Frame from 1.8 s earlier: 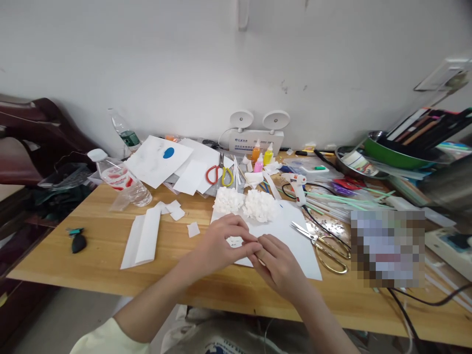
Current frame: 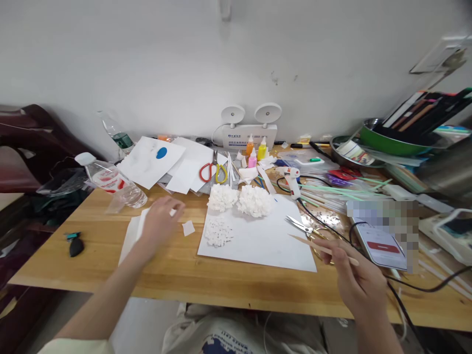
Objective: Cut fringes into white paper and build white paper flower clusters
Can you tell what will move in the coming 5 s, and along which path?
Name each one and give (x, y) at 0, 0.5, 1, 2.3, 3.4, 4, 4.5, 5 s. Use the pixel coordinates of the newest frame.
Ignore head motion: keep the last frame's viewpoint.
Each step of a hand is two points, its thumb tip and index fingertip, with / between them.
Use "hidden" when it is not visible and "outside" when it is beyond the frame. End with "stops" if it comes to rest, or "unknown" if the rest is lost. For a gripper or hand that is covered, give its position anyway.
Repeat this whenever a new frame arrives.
wooden craft stick: (324, 250) (354, 258) hidden (307, 217) (333, 245) (316, 252) (319, 249) (321, 246)
left hand: (185, 207)/(185, 209) (283, 254)/(278, 256) (161, 191)/(156, 201) (191, 219)/(195, 214) (299, 255)/(302, 255) (299, 251)/(305, 257) (254, 242)/(253, 249) (177, 197)/(178, 195)
right hand: (334, 249)/(315, 244) (363, 259)/(338, 250) unknown

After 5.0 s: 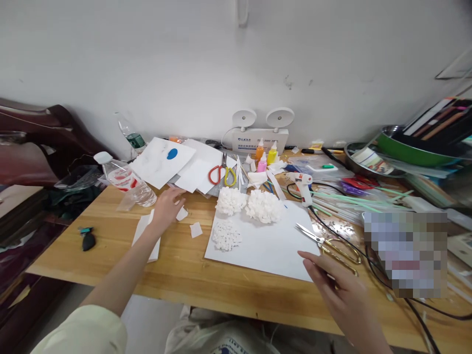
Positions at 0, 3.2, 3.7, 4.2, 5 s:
wooden craft stick: (337, 259) (290, 249) (290, 249) (290, 249) hidden
small white paper square: (196, 230) (196, 219) (225, 239) (248, 255) (267, 244)
left hand: (186, 198)/(187, 195) (200, 218)/(200, 209) (226, 234)/(226, 224) (252, 246)/(253, 236) (271, 256)/(268, 237)

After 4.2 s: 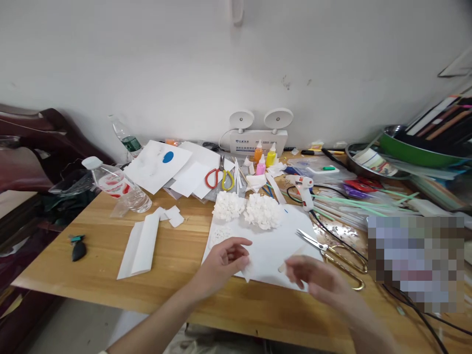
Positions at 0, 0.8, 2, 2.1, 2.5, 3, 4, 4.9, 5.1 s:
small white paper square: (246, 269) (266, 256) (267, 272) (267, 272) (270, 264) (270, 261) (264, 264) (154, 238) (182, 238)
left hand: (251, 259)/(252, 246) (271, 270)/(268, 247) (267, 265)/(265, 249) (268, 264)/(266, 248) (269, 265)/(266, 265) (264, 259)/(267, 262) (257, 252)/(255, 257) (147, 241)/(145, 242) (174, 239)/(169, 244)
right hand: (310, 295)/(285, 270) (271, 261)/(274, 271) (271, 266)/(274, 274) (271, 268)/(274, 273) (270, 265)/(275, 272) (271, 261)/(278, 273) (272, 261)/(278, 272) (183, 242)/(180, 234) (253, 252)/(241, 252)

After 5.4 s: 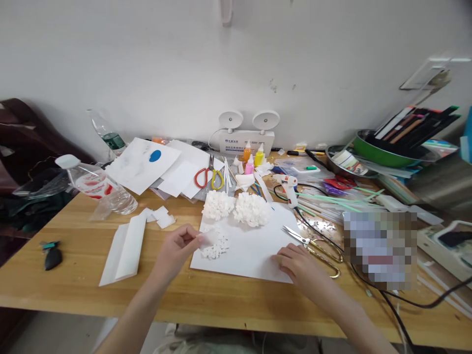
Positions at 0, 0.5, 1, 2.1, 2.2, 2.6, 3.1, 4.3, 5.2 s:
wooden craft stick: (276, 259) (293, 205) (288, 199) (273, 208) (273, 209) (280, 210) (266, 214) (250, 224) hidden
small white paper square: (204, 241) (240, 224) (250, 213) hidden hidden hidden hidden hidden hidden
left hand: (204, 236)/(197, 243) (244, 220)/(239, 224) (251, 210)/(251, 214) (243, 216)/(243, 219) (245, 216)/(245, 219) (247, 216)/(246, 219) (247, 215)/(248, 214) (243, 215)/(246, 216) (246, 258)/(249, 249)
right hand: (285, 263)/(273, 265) (294, 202)/(293, 204) (289, 198)/(287, 197) (266, 215)/(262, 215) (267, 214)/(263, 214) (278, 213)/(275, 213) (264, 219)/(259, 219) (258, 228)/(250, 226) (256, 238)/(246, 231)

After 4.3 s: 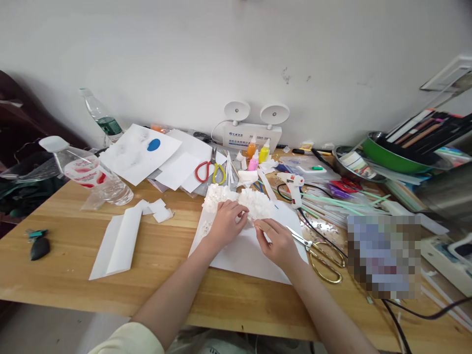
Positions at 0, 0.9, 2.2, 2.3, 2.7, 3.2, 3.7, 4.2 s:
wooden craft stick: (255, 225) hidden (309, 217) (309, 218) (307, 218) (303, 216) (291, 214) (286, 211)
small white paper square: hidden hidden hidden hidden (155, 212) (228, 222) (261, 205) (259, 202)
left hand: (245, 214)/(248, 214) (246, 258)/(249, 249) (166, 218)/(168, 215) (165, 217)/(167, 217) (158, 212)/(159, 214) (229, 216)/(228, 220) (260, 203)/(260, 207) (256, 199)/(258, 202)
right hand: (260, 229)/(252, 225) (258, 239)/(247, 230) (314, 213)/(308, 213) (313, 214)/(308, 214) (312, 215)/(307, 214) (311, 215)/(304, 213) (298, 217)/(291, 214) (292, 212)/(286, 212)

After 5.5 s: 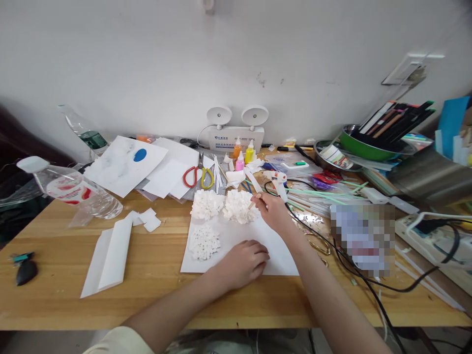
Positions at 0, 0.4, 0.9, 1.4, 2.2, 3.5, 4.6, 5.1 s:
wooden craft stick: (256, 198) (255, 197) (255, 199) (259, 199) (277, 209) hidden hidden hidden
folded white tissue stack: (107, 258) (107, 258) (107, 258) (107, 258) (107, 258) hidden (241, 263) (211, 267)
single white tissue sheet: hidden hidden hidden hidden hidden hidden (271, 291) (269, 305)
right hand: (255, 198)/(252, 204) (253, 198)/(252, 204) (253, 199)/(252, 206) (260, 196)/(257, 200) (277, 207)/(271, 202) (277, 206)/(272, 203) (285, 249)/(264, 237) (282, 251)/(296, 279)

